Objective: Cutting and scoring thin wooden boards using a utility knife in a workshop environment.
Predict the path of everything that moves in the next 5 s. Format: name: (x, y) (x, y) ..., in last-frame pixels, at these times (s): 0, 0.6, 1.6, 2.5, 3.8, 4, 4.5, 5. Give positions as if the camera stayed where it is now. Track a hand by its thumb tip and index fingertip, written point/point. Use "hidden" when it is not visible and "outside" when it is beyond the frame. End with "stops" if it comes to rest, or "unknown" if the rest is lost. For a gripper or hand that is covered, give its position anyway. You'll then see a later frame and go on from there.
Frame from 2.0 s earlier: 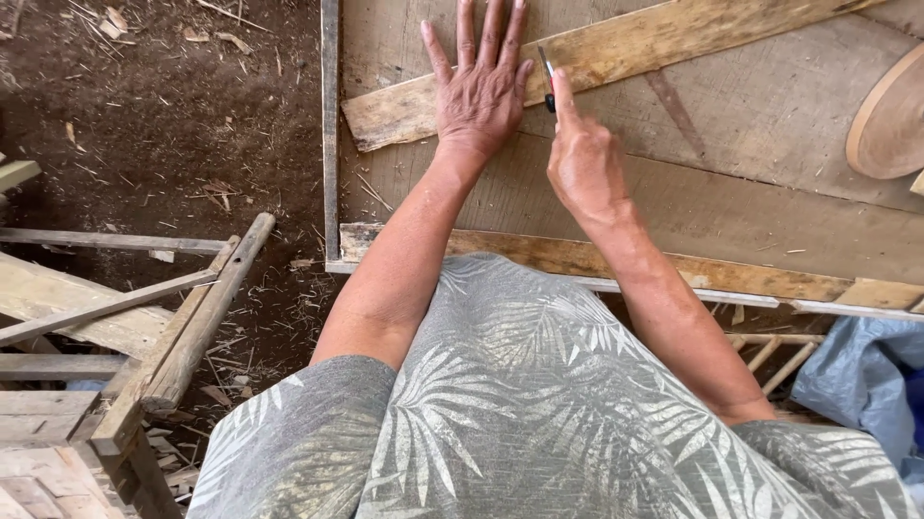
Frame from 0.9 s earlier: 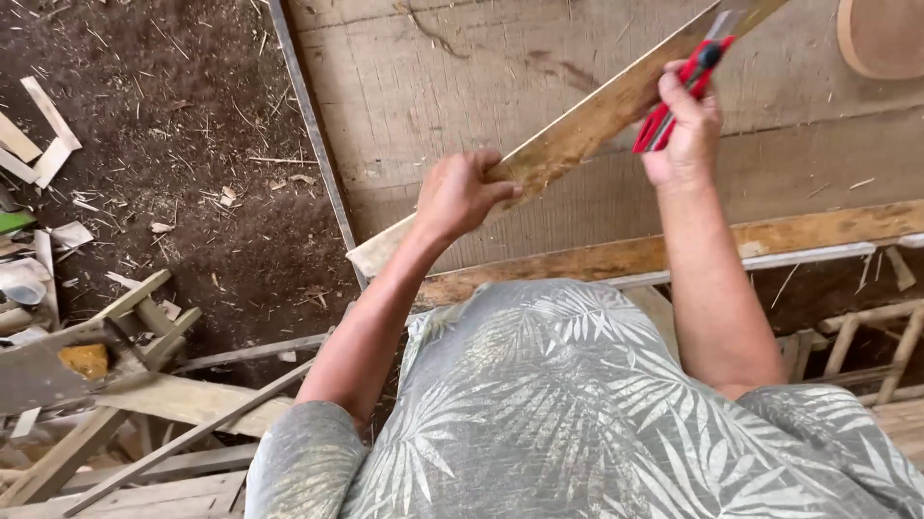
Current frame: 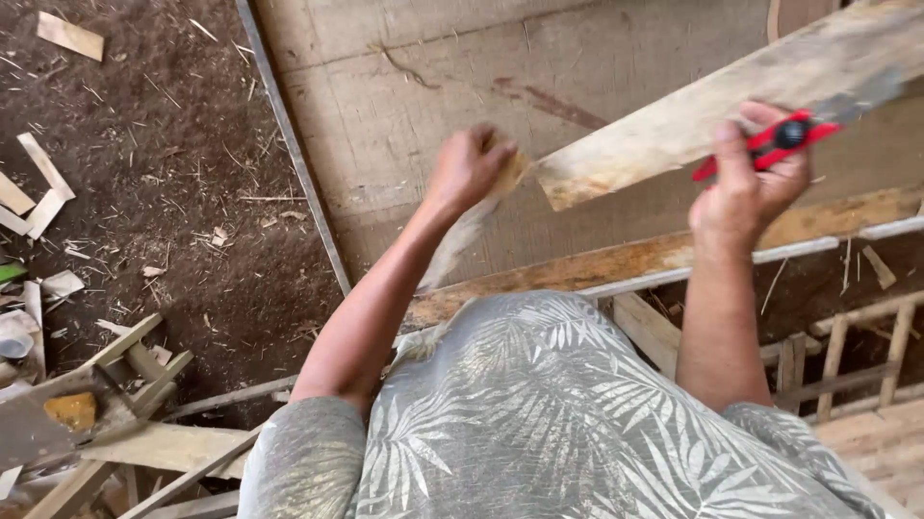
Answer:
red utility knife: (787, 136) (594, 100) (474, 192) (480, 205) (418, 178) (416, 174) (405, 158) (384, 162)
long thin wooden board: (736, 104) (548, 90) (426, 173) (433, 167) (395, 206) (394, 204) (371, 151) (349, 167)
short thin wooden board piece: (469, 223) (544, 143) stops
left hand: (514, 141)/(492, 158) (477, 235)/(482, 213) (442, 307)/(426, 276) (455, 309)/(455, 275) unknown
right hand: (726, 124)/(756, 115) (541, 120)/(564, 90) (452, 206)/(457, 192) (457, 226)/(466, 192) (400, 184)/(403, 177) (400, 179)/(401, 172) (388, 169)/(395, 159) (374, 176)/(377, 170)

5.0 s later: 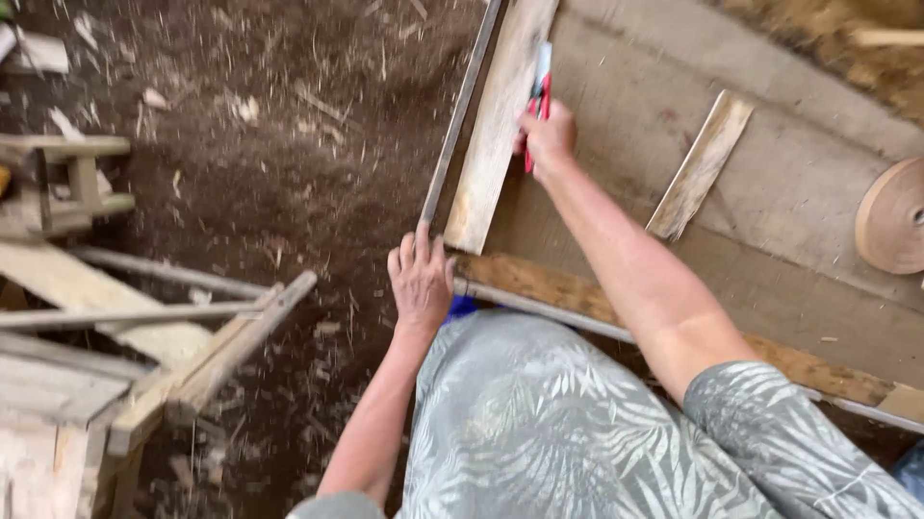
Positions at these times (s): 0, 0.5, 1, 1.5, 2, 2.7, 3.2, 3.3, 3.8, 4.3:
red utility knife: (539, 108) (537, 104) (536, 86) (526, 84) (532, 42) (631, 47) (638, 62) stops
long thin wooden board: (505, 94) (494, 128) (494, 104) (509, 60) (507, 69) (515, 35) (535, 63) (538, 63) (531, 42) (537, 37)
left hand: (451, 259)/(439, 239) (449, 254)/(435, 239) (449, 243)/(434, 247) (446, 249)/(433, 232) (477, 245)/(441, 215) (456, 244)/(456, 228) (479, 257)/(486, 250) (485, 253)/(490, 252) (490, 258)/(491, 253) (445, 167)/(433, 138)
right hand: (520, 116)/(528, 112) (517, 107)/(520, 107) (513, 105)/(523, 107) (509, 107)/(526, 98) (522, 59)/(524, 22) (590, 56)/(609, 23) (540, 53)/(537, 56) (557, 42)/(541, 47) (538, 45)/(543, 47) (564, 27)/(554, 24)

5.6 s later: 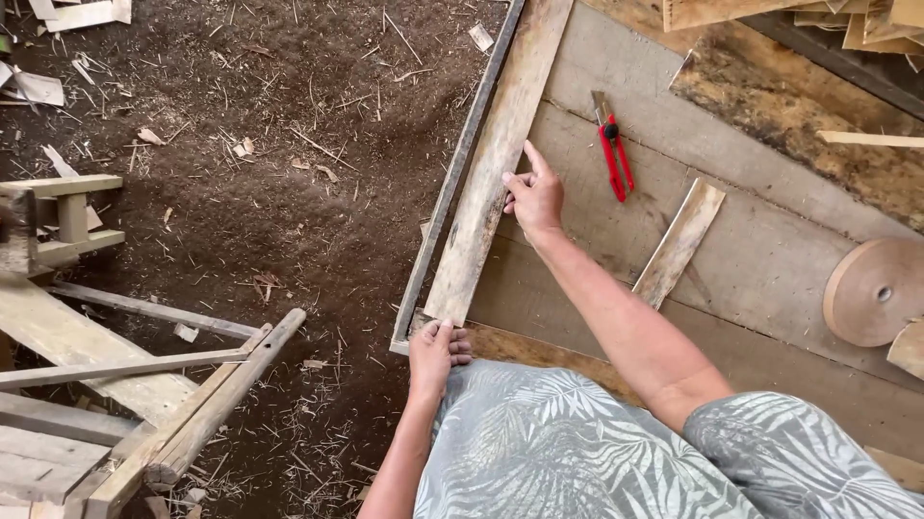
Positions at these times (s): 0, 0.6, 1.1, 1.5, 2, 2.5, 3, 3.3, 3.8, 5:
long thin wooden board: (505, 137) (493, 188) (490, 192) (483, 200) (483, 204) (475, 221) (472, 238) stops
left hand: (449, 322)/(458, 328) (438, 340)/(450, 320) (450, 336)/(465, 311) (447, 334)/(467, 309) (458, 328)/(457, 320) (456, 329)/(462, 335) (460, 330)/(466, 331) (458, 332)/(465, 337) (461, 330)/(460, 320) (454, 326)/(462, 332)
right hand: (508, 175)/(531, 141) (503, 175)/(526, 138) (506, 165)/(509, 153) (455, 245)/(451, 212) (443, 310)/(438, 248) (446, 308)/(439, 248) (450, 310)/(439, 254) (449, 311)/(434, 263) (444, 305)/(435, 266) (465, 262)/(481, 259)

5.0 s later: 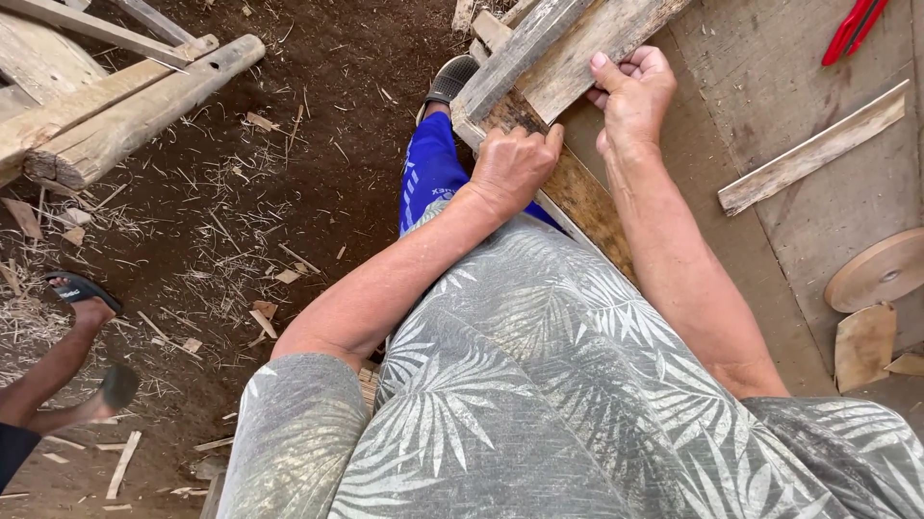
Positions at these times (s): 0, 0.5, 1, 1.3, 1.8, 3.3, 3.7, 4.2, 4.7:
red utility knife: (862, 17) (862, 17) (862, 17) (862, 17) (862, 17) (796, 43) (625, 164) (568, 125) (561, 126)
long thin wooden board: (614, 32) (607, 34) outside outside outside (642, 9) stops
left hand: (534, 137)/(543, 149) (535, 136)/(543, 137) (581, 88)/(621, 30) (605, 81)/(626, 18) (612, 74)/(623, 17) (581, 82)/(638, 25) (563, 81)/(645, 29) (561, 89)/(648, 21) (588, 53)/(646, 16)
right hand: (593, 55)/(619, 60) (596, 47)/(619, 54) (591, 47)/(621, 45) outside outside (801, 43)/(812, 54) (624, 189)/(629, 142) (589, 153)/(576, 112) (599, 161)/(571, 113)

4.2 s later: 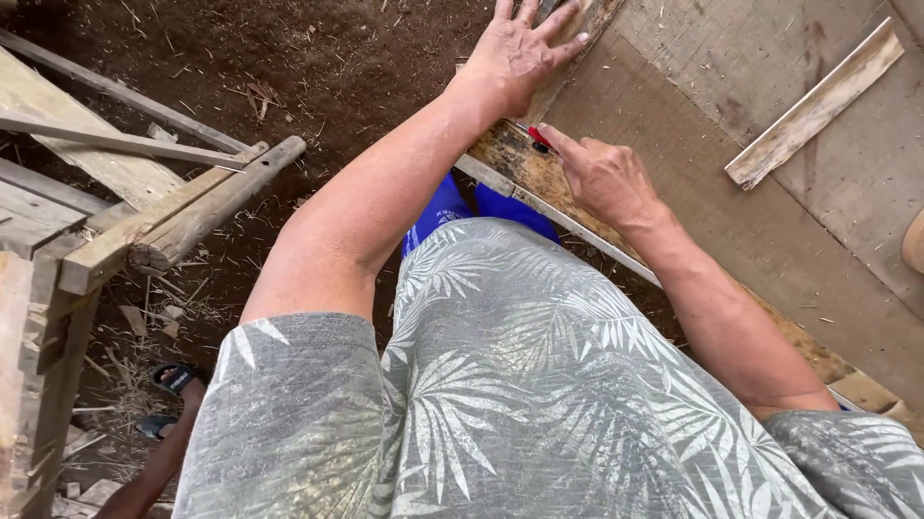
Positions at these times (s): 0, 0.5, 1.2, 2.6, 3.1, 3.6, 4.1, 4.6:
red utility knife: (543, 140) (538, 142) (558, 157) (540, 143) (549, 153) (557, 158) (569, 172) (569, 166)
left hand: (528, 111)/(589, 35) (546, 75)/(590, 32) (535, 82)/(588, 34) (532, 98)/(592, 35) (534, 79)/(588, 37) (559, 110)/(589, 29) (552, 113)/(589, 20) (559, 109)/(584, 8)
right hand: (567, 159)/(543, 126) (579, 165)/(542, 128) (596, 177)/(563, 147) (584, 172)/(542, 132) (585, 176)/(551, 141) (589, 178)/(560, 146) (584, 189)/(576, 159) (589, 183)/(581, 154)

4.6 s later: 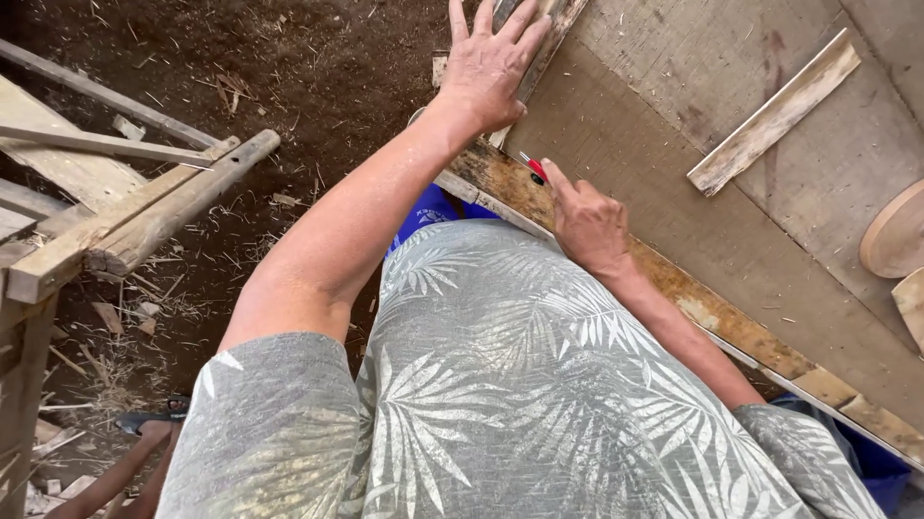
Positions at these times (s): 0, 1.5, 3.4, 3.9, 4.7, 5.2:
red utility knife: (539, 172) (534, 165) (528, 159) (522, 162) (582, 134) (543, 94)
long thin wooden board: (556, 26) (556, 26) (556, 26) (556, 26) (556, 26) (534, 43)
left hand: (527, 115)/(550, 14) (518, 113)/(546, 19) (509, 131)/(538, 32) (508, 136)/(541, 34) (513, 102)/(536, 34) (486, 110)/(523, 49)
right hand: (557, 191)/(549, 161) (554, 184)/(541, 152) (552, 174)/(532, 144) (560, 185)/(530, 152) (556, 163)/(562, 152) (515, 122)/(525, 119)

